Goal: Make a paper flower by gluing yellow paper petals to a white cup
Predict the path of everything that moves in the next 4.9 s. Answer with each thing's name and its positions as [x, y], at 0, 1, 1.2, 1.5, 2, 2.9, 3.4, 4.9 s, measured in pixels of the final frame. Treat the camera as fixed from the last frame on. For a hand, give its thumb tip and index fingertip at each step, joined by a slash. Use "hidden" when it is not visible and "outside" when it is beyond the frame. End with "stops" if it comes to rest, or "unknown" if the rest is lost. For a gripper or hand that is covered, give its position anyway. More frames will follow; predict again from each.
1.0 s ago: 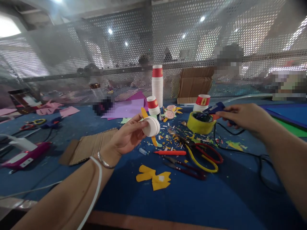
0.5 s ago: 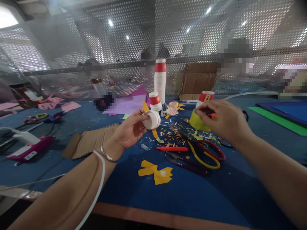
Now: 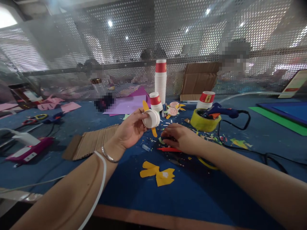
white cup base with yellow petals: [152, 119] [152, 120] [153, 121] [153, 121] [156, 133] [156, 134] [155, 141] [154, 143]
small light green paper piece: [162, 141] [167, 136] [167, 136] [167, 135] [171, 134] [170, 132] [169, 134] [167, 131]
left hand: [148, 114]/[147, 112] [152, 117]/[151, 113] [153, 117]/[151, 113] [153, 117]/[151, 113] [159, 131]/[156, 122] [159, 133]/[155, 123] [156, 137]/[155, 125] [169, 127]/[162, 124]
right hand: [164, 140]/[162, 140] [167, 135]/[175, 138] [167, 133]/[175, 139] [168, 134]/[173, 138] [174, 134]/[171, 136] [171, 134]/[174, 138] [168, 137]/[173, 138] [168, 134]/[168, 137]

